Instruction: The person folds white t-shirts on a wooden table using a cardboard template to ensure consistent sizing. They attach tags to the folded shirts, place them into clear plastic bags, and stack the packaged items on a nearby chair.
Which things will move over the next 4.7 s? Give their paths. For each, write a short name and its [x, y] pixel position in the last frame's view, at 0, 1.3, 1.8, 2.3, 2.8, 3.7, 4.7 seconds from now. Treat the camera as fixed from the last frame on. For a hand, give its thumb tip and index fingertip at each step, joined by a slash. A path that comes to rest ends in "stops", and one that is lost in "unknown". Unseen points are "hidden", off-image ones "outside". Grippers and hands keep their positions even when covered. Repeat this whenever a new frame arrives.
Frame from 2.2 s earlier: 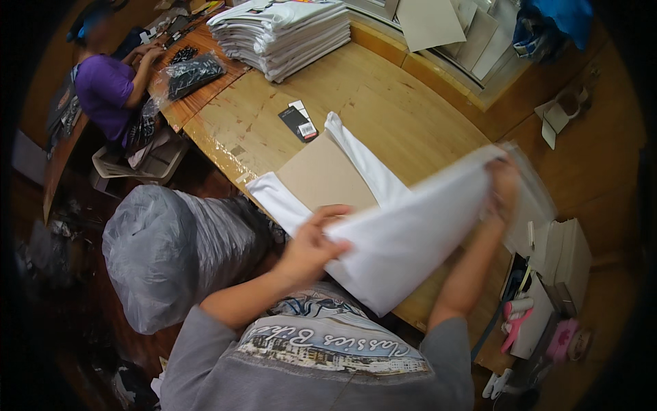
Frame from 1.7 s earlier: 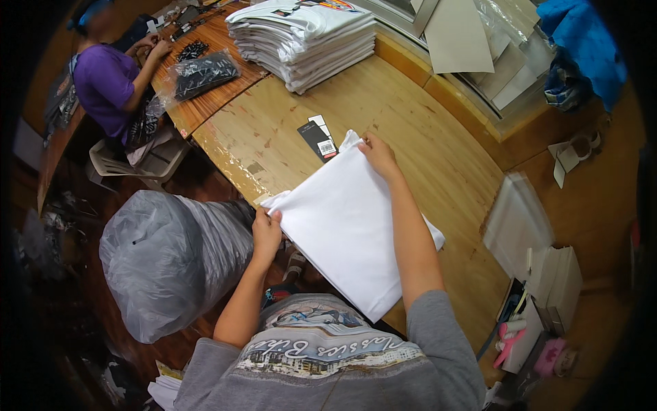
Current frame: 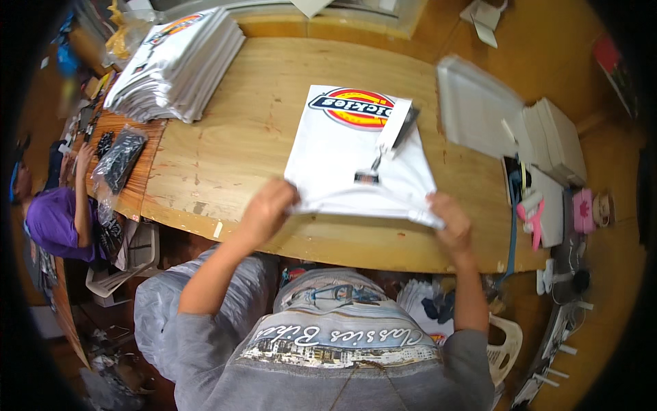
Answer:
white Dickies t-shirt: [359, 156] [361, 185] stops
bunch of hang tags: [397, 127] [395, 165] [386, 169] [378, 166] stops
left hand: [283, 205]/[290, 197] [344, 262]/[363, 249] [343, 262]/[360, 250] [354, 213]/[370, 199] [356, 201]/[356, 191] [367, 213]/[365, 211] [370, 212]/[366, 212]
right hand: [437, 212]/[434, 207] [391, 176]/[390, 177] [397, 180]/[399, 164] [383, 254]/[379, 240] [377, 259]/[375, 249] [376, 209]/[376, 205] [380, 210]/[377, 201]

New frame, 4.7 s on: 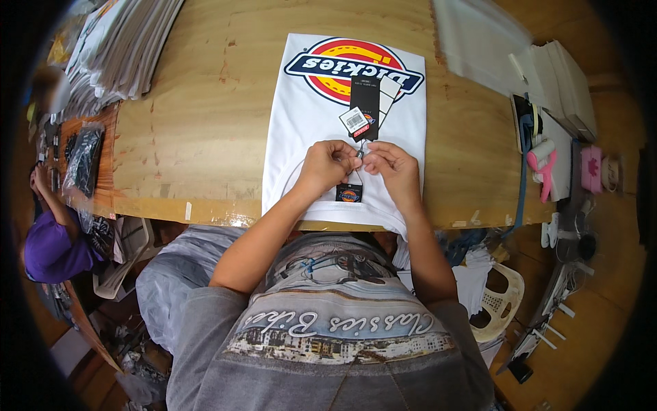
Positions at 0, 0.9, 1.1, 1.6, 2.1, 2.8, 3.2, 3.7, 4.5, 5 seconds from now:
white thread snips: [517, 71] [517, 71] [517, 71] [517, 71] [517, 71] [510, 59] [505, 63] [496, 68] [373, 224] [367, 220]
left hand: [359, 162]/[355, 162] [361, 156]/[356, 160] [360, 156]/[356, 159] [353, 148]/[356, 128] [347, 213]/[353, 205] [340, 215]/[342, 210] [336, 215]/[343, 206] [347, 212]/[351, 205] [349, 205]/[353, 202] [351, 205]/[352, 202]
right hand: [371, 159]/[367, 148] [365, 171]/[363, 149] [364, 169]/[362, 147] [365, 228]/[355, 210] [461, 189]/[460, 179] [511, 71]/[512, 66] [503, 50]/[508, 54] [492, 70]/[497, 65] [370, 227]/[378, 219] [368, 223]/[376, 217]

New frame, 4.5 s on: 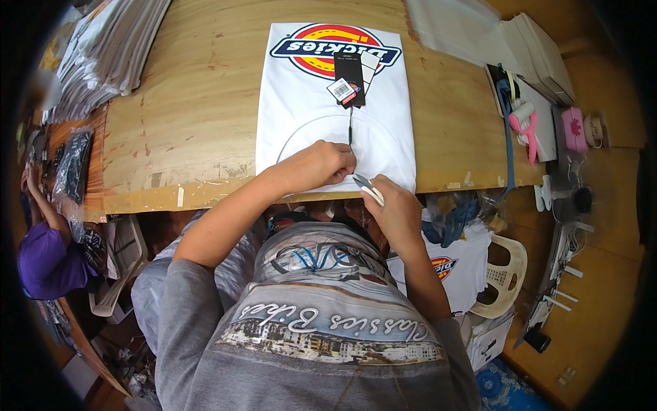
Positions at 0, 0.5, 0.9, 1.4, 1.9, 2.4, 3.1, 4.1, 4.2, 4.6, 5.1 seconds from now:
white thread snips: [369, 189] [362, 187] [468, 140] [482, 147] stops
pink lint roller: [526, 127] [526, 127] [526, 127] [526, 127] [519, 126] [513, 118] stops
blue fabric strap: [509, 142] [509, 142] [509, 142] [509, 142] [498, 138] [493, 126] stops
small black bundle: hidden hidden hidden hidden [515, 88] [492, 62] stops
left hand: [342, 173]/[346, 169] [344, 171]/[345, 168] [255, 215]/[251, 201] [281, 204]/[257, 171] [304, 160]/[286, 129] [309, 147]/[297, 119] [309, 136]/[296, 111] [338, 98]/[322, 62] [339, 99]/[323, 62] [339, 102]/[326, 63] [343, 103]/[325, 64]
right hand: [366, 193]/[373, 185] [364, 189]/[371, 183] [462, 138]/[478, 128] [445, 156]/[446, 144] [522, 114]/[522, 115] [518, 118]/[522, 119] [514, 124]/[520, 126] [514, 123]/[519, 125] [514, 123]/[520, 125] [515, 123]/[519, 123] [520, 107]/[525, 111]

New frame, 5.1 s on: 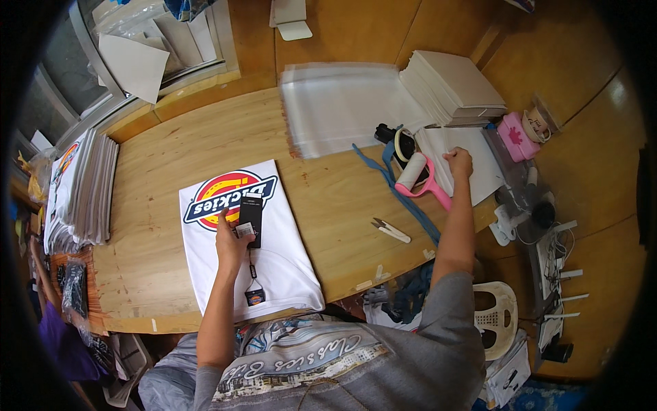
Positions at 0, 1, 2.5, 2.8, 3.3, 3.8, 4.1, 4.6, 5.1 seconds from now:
bunch of hang tags: [248, 221] [250, 221] [257, 219] [257, 219] [257, 219] [257, 219] [252, 219] [252, 226] [225, 216]
white tissue paper sheet: [462, 158] [462, 160] [459, 156] [458, 155] [456, 156] [466, 150] [425, 96] [212, 161] [209, 179]
left hand: [251, 239]/[227, 210] [251, 239]/[229, 209] [442, 166]/[436, 166] [445, 167]/[439, 167] [443, 167]/[439, 168] [433, 178]/[431, 160] [260, 233]/[234, 208] [249, 244]/[247, 234] [227, 227]/[222, 217]
right hand: [443, 157]/[450, 158] [436, 172]/[437, 165] [442, 172]/[441, 167] [440, 174]/[441, 169] [441, 175]/[442, 171] [464, 153]/[467, 149] [392, 109]/[393, 97] [253, 213]/[246, 210] [252, 221]/[246, 215]

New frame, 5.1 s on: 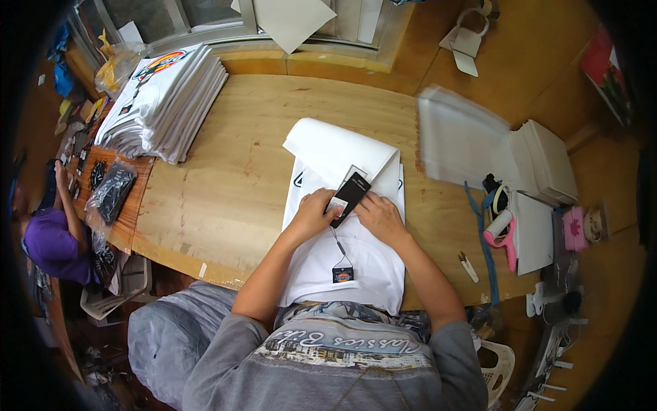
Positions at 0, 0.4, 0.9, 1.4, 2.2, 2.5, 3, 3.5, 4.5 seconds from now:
bunch of hang tags: [347, 197] [353, 198] [372, 212] [365, 191] [370, 188] [359, 187] stops
roll of tape: [499, 201] [499, 201] [499, 201] [499, 201] [499, 201] [499, 201] [499, 201] [505, 218] hidden
black smartphone: [499, 206] [499, 206] [499, 206] [499, 206] [499, 206] [499, 206] [499, 206] [499, 206] [495, 175]
white tissue paper sheet: [344, 156] [364, 129] [360, 127] [360, 127] [349, 158] stops
white tissue paper sheet: hidden [396, 136] [450, 125] [490, 145] stops
left hand: [341, 208]/[337, 196] [346, 216]/[340, 205] [354, 225]/[353, 210] [350, 204]/[343, 199] [364, 203]/[354, 192] [326, 198]/[326, 180] [327, 204]/[325, 179] [320, 207]/[319, 182] [313, 207]/[324, 182]
right hand: [362, 211]/[359, 204] [420, 145]/[417, 139] [480, 158]/[485, 156] [486, 166]/[507, 161] [387, 201]/[393, 177] [384, 200]/[392, 180] [389, 203]/[390, 192] [511, 223]/[509, 220] [484, 186]/[504, 167]

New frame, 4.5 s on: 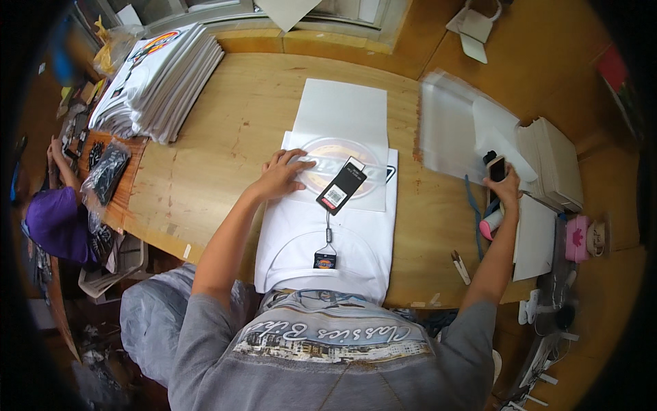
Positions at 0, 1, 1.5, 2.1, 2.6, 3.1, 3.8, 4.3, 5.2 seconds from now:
black smartphone: [497, 171] [325, 179] [325, 179] [325, 179] [319, 201] [331, 181] stops
white tissue paper sheet: [339, 145] [339, 134] [337, 154] [325, 166] stops
left hand: [300, 191]/[312, 165] [325, 148]/[330, 140] [295, 148]/[303, 140] [279, 200]/[283, 196] [276, 208]/[271, 185] [259, 219]/[249, 204] [263, 205]/[257, 205] [269, 201]/[270, 188] [266, 295]/[267, 271]
right hand: [485, 181]/[508, 163] [345, 151]/[338, 142] [388, 159]/[379, 152] [388, 218]/[391, 207] [344, 218]/[335, 175] [338, 220]/[339, 218] [400, 222]/[401, 217] [383, 203]/[383, 195] [377, 300]/[377, 268]

